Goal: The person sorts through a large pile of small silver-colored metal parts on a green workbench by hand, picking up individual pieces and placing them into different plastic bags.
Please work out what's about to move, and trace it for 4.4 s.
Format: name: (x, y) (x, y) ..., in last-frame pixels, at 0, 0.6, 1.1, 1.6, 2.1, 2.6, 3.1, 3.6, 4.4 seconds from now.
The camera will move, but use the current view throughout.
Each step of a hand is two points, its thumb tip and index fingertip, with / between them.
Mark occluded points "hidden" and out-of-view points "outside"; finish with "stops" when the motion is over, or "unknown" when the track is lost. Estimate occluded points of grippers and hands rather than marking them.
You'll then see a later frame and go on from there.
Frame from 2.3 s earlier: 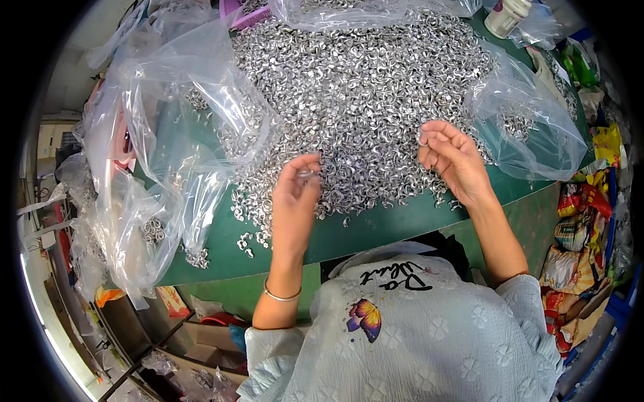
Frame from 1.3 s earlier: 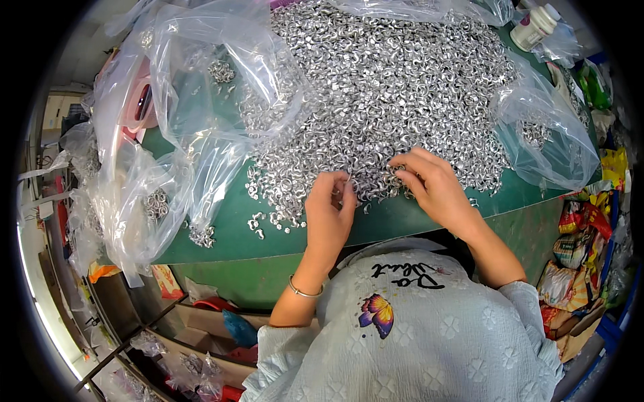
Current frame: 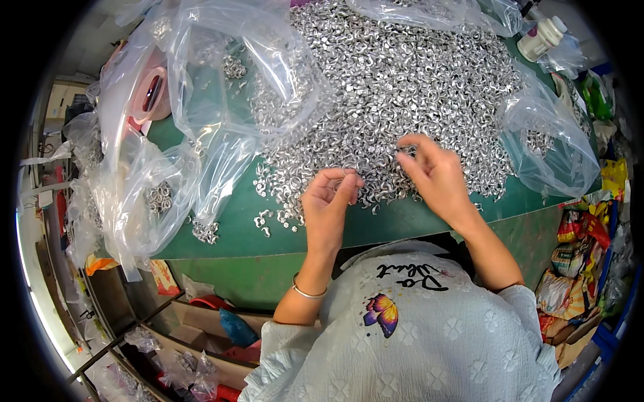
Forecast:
silver metal ring: (337, 185) (353, 177) (368, 170) (369, 169) (355, 195) (359, 195) (363, 194) (361, 175) (356, 144)
silver ring with clasp: (406, 151) (394, 158) (384, 164) (385, 169) (387, 179) (404, 181) (394, 194) (397, 183) (436, 174)
left hand: (351, 177)/(353, 172) (360, 173)/(364, 172) (362, 170)/(368, 166) (369, 179)/(369, 168) (377, 187)/(375, 180) (372, 183)/(373, 176) (388, 191)/(398, 171) (384, 187)/(387, 178) (386, 133)/(383, 132)
right hand: (400, 159)/(401, 147) (392, 163)/(391, 161) (399, 157)/(394, 160) (399, 170)/(393, 164) (397, 180)/(390, 174) (413, 171)/(406, 182) (407, 180)/(401, 190) (406, 178)/(405, 181) (440, 173)/(433, 175)

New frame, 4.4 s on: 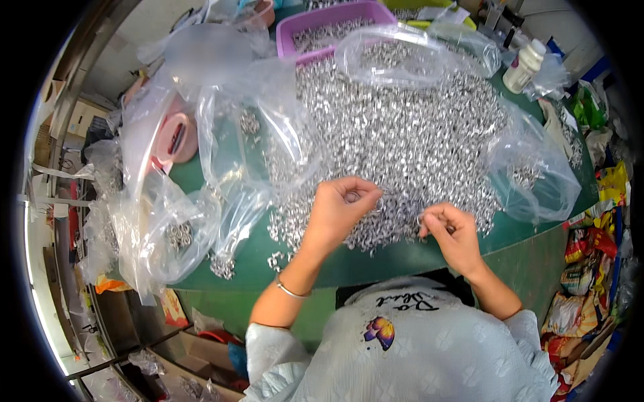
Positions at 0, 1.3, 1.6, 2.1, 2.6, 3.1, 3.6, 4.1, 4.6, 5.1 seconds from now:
silver metal ring: (352, 197) (386, 213) (386, 221) (387, 233) (387, 258) (378, 246) (368, 233) (357, 218) hidden hidden
silver ring with clasp: (422, 218) (416, 204) hidden hidden hidden hidden hidden hidden hidden hidden
silver metal ring: hidden hidden hidden hidden hidden hidden hidden (369, 203) (381, 218) hidden
left hand: (377, 187)/(374, 185) (401, 205)/(405, 196) (398, 212)/(402, 203) (373, 223)/(397, 204) (380, 238)/(395, 237) (348, 229)/(359, 204) (367, 190)/(357, 179) (366, 200)/(374, 199) (386, 216)/(392, 213) (401, 219)/(400, 220)
right hand: (425, 217)/(420, 219) (424, 201)/(421, 200) (465, 61)/(470, 64) (449, 166)/(433, 153) (406, 240)/(393, 239) (413, 222)/(409, 206) (405, 182)/(404, 164) (431, 202)/(429, 190) (440, 153)/(440, 147) (432, 151)/(433, 147)

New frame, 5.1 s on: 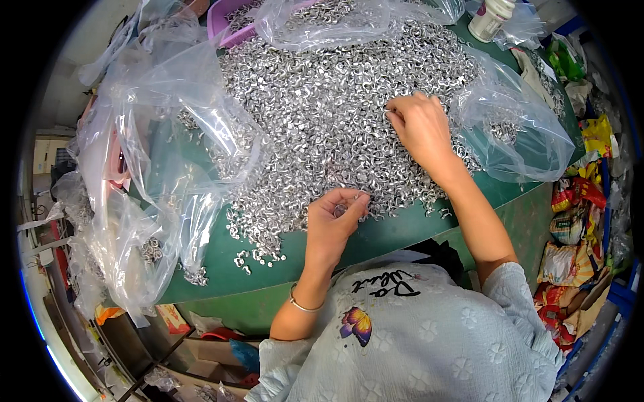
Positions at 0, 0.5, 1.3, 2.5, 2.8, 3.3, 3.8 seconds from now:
silver metal ring: hidden hidden hidden (256, 256) (178, 275) hidden hidden
small silver metal part: (389, 109) (396, 154) (425, 7) hidden hidden hidden hidden
left hand: (365, 197)/(365, 197) (362, 189)/(365, 186) (364, 189)/(370, 173) (262, 261)/(245, 232) (173, 278)/(163, 264) outside outside
right hand: (392, 114)/(392, 110) (397, 151)/(394, 151) (427, 12)/(431, 11) (376, 185)/(365, 157) (381, 181)/(369, 156) (362, 218)/(347, 179) (351, 209)/(342, 164)

